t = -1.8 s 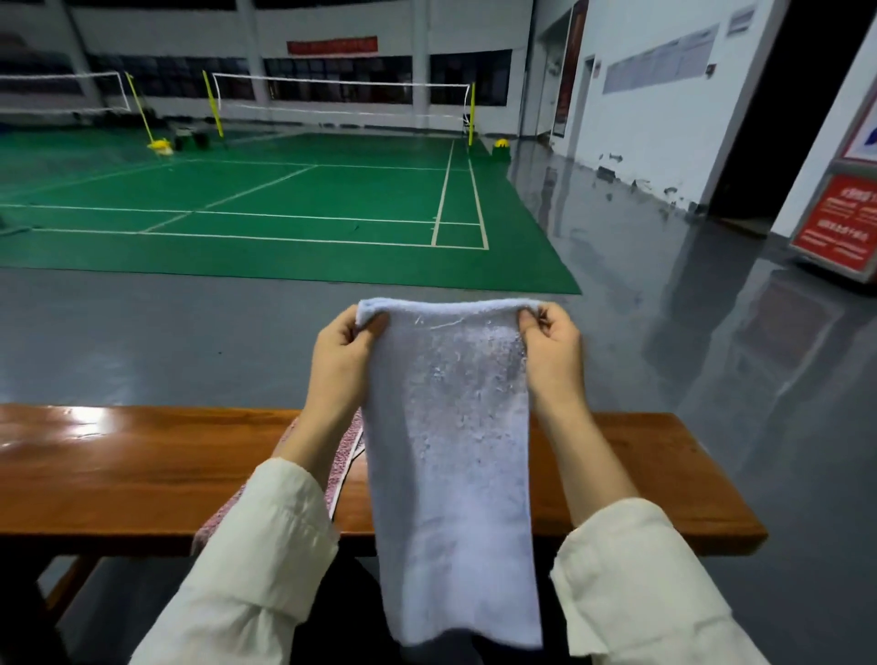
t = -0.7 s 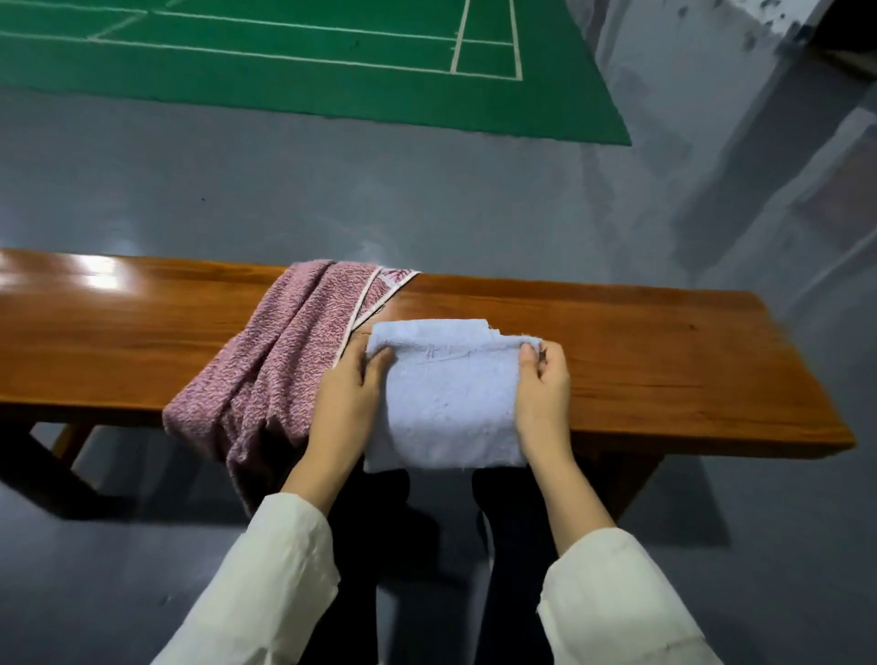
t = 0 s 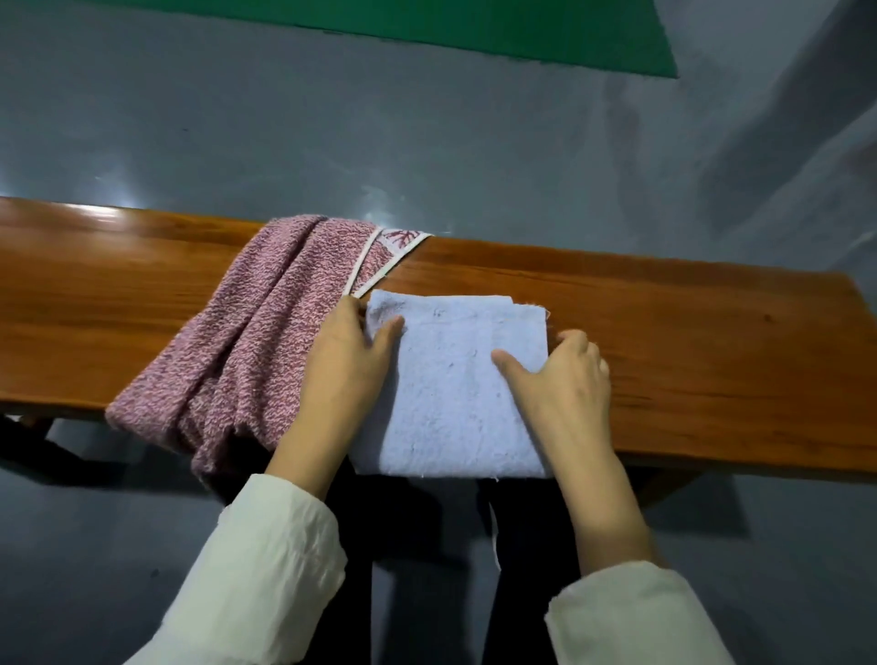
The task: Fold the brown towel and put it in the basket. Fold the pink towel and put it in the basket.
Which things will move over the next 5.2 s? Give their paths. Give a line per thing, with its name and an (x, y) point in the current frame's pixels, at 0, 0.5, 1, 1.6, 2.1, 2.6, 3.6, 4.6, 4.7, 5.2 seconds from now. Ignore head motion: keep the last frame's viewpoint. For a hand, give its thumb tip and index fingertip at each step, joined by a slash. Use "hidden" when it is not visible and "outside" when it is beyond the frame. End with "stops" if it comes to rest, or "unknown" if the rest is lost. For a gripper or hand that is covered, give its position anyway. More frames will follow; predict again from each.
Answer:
light blue towel: (452, 387) (446, 383) (580, 418) hidden hidden outside outside hidden hidden hidden
left hand: (399, 315)/(370, 318) (400, 340)/(375, 349) (488, 341)/(484, 342) outside outside outside outside (293, 382)/(284, 380) (265, 369)/(257, 369) (253, 353)/(228, 347)
right hand: (501, 347)/(560, 338) (487, 356)/(507, 347) (660, 372)/(669, 382) unknown

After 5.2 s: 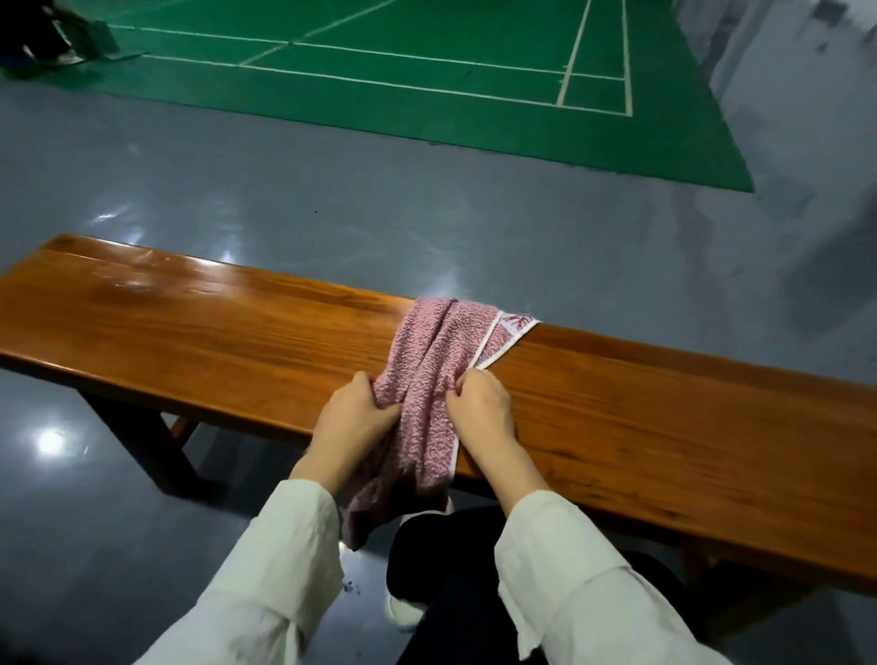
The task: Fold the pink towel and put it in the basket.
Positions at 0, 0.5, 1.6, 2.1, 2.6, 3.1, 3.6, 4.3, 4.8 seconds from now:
pink speckled towel: (425, 400) (497, 418) (591, 453) (582, 472) (550, 470) (526, 476) (569, 471) (571, 489) (590, 507)
left hand: (404, 403)/(382, 396) (469, 353)/(460, 339) (557, 421)/(559, 422) (602, 358)/(617, 373) (508, 425)/(470, 411) (454, 365)/(440, 382) (562, 401)/(541, 405) (531, 393)/(506, 399) (584, 436)/(561, 441)
right hand: (452, 385)/(459, 385) (546, 360)/(533, 356) (593, 413)/(608, 426) (637, 392)/(649, 369) (682, 404)/(686, 406) (638, 407)/(632, 411) (619, 447)/(630, 459) (662, 467)/(682, 479) (634, 478)/(644, 468)

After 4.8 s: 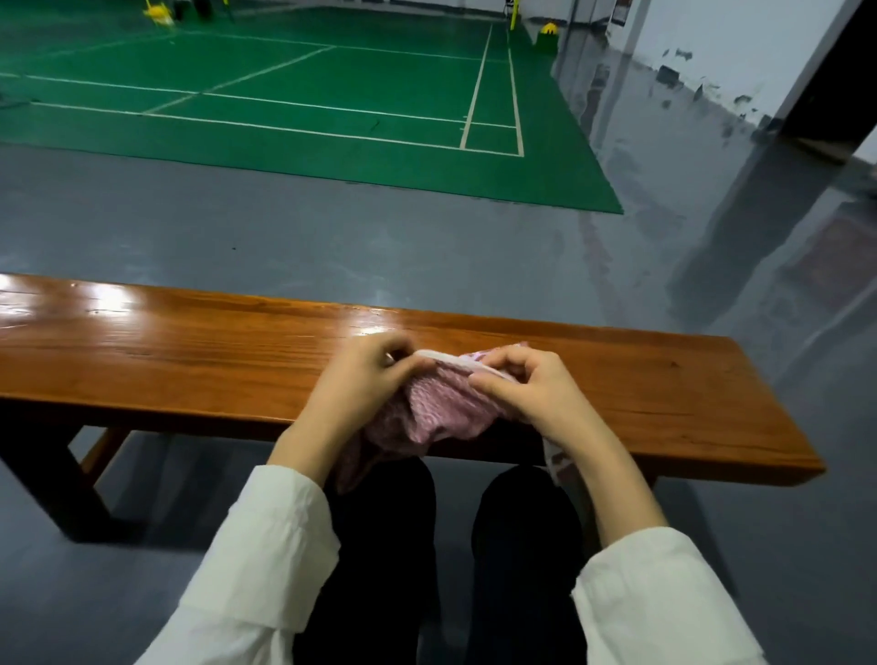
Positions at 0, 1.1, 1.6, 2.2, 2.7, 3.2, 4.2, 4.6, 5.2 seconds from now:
pink speckled towel: (438, 407) (436, 395) (442, 422) (454, 423) (451, 425) (419, 383) (435, 410) (425, 408) (424, 396)
left hand: (433, 360)/(418, 368) (427, 317)/(443, 310) (468, 359)/(463, 357) (497, 364)/(460, 364) (489, 395)/(461, 382) (388, 328)/(340, 341) (332, 382)/(337, 374) (302, 364)/(297, 362) (282, 315)/(292, 282)
right hand: (466, 382)/(472, 373) (480, 338)/(475, 335) (476, 352)/(463, 358) (528, 334)/(511, 348) (531, 319)/(516, 333) (553, 300)/(532, 310) (582, 327)/(564, 331) (581, 339)/(565, 339) (597, 323)/(584, 323)

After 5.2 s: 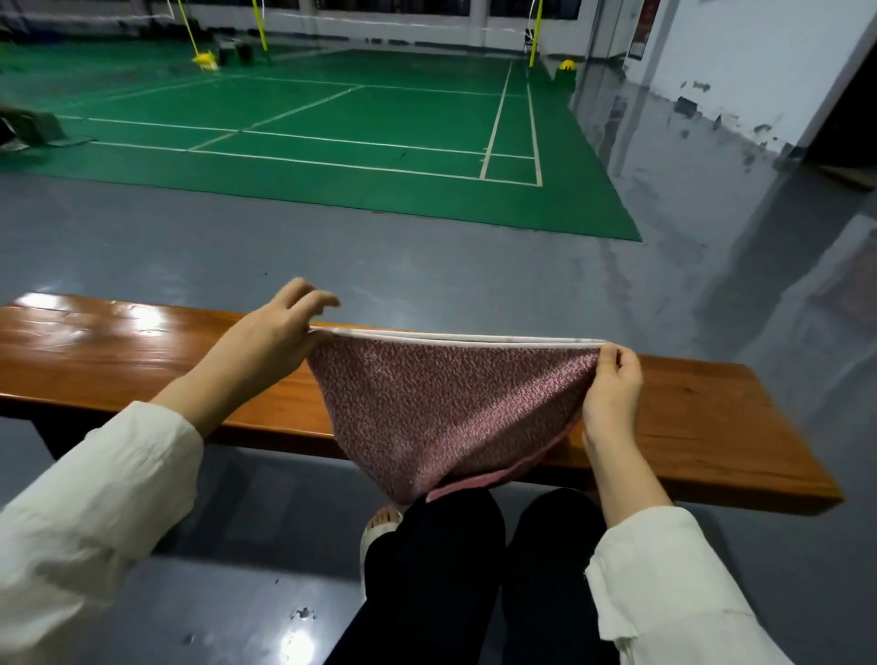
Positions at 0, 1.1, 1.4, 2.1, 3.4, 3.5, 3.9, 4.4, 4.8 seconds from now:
pink speckled towel: (445, 409) (446, 345) (481, 231) (450, 433) (445, 417) (455, 419) (472, 436) (468, 421) (479, 354)
left hand: (321, 333)/(331, 304) (311, 175)/(316, 185) (302, 170)/(311, 174) (372, 386)/(371, 386) (384, 365)/(390, 361) (396, 370)/(406, 365) (435, 385)/(444, 369) (395, 420)/(373, 414) (411, 280)/(400, 244)
right hand: (608, 344)/(595, 344) (668, 191)/(645, 198) (689, 197)/(670, 201) (451, 368)/(454, 347) (400, 373)/(398, 367) (408, 375)/(406, 369) (430, 383)/(425, 356) (490, 348)/(494, 342) (564, 264)/(566, 263)

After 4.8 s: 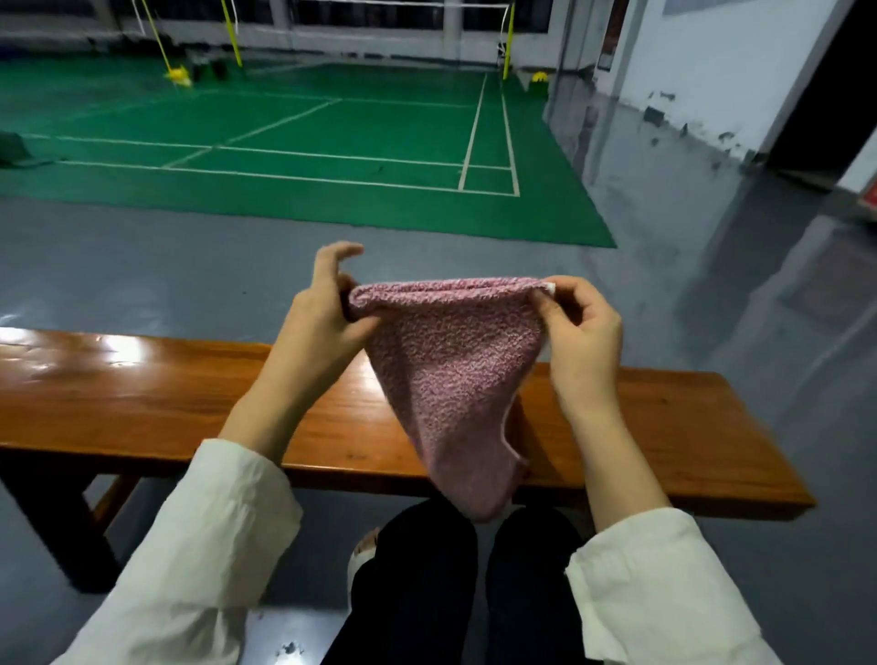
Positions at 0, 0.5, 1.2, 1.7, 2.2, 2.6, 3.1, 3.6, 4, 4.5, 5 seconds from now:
pink speckled towel: (455, 381) (484, 404) (461, 408) (448, 440) (436, 425) (435, 430) (433, 428) (462, 406) (591, 424) outside hidden
left hand: (384, 309)/(371, 273) (421, 223)/(432, 226) (395, 390)/(408, 369) (411, 420)/(414, 425) (397, 394)/(388, 407) (402, 403)/(367, 405) (397, 386)/(390, 403) (424, 362)/(422, 370) (554, 361)/(542, 383) outside outside
right hand: (536, 289)/(537, 287) (598, 213)/(591, 221) (530, 373)/(530, 377) (493, 436)/(490, 427) (473, 400)/(480, 409) (472, 405)/(512, 408) (465, 399)/(474, 409) (505, 381)/(511, 388) (660, 411)/(665, 422) outside unknown

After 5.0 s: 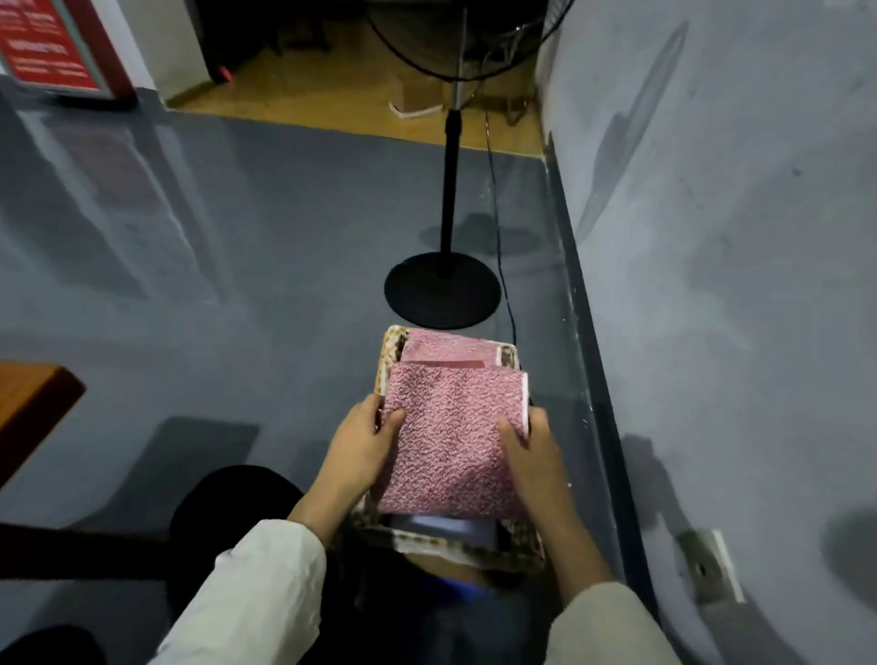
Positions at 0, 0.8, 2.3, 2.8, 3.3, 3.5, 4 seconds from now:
pink speckled towel: (452, 439) (457, 479) (436, 475) (436, 475) hidden hidden hidden
woven basket lid: hidden hidden (357, 444) (283, 394) (442, 418) (450, 431) (449, 436)
left hand: (402, 407)/(393, 419) (416, 457)/(406, 436) (333, 539)/(336, 539) (263, 454)/(294, 449) (470, 451)/(455, 408) (473, 474)/(450, 418) (467, 482)/(449, 427)
right hand: (502, 418)/(509, 413) (491, 470)/(510, 449) (347, 487)/(355, 499) (298, 412)/(309, 393) (487, 418)/(498, 393) (508, 450)/(515, 397) (473, 457)/(497, 416)

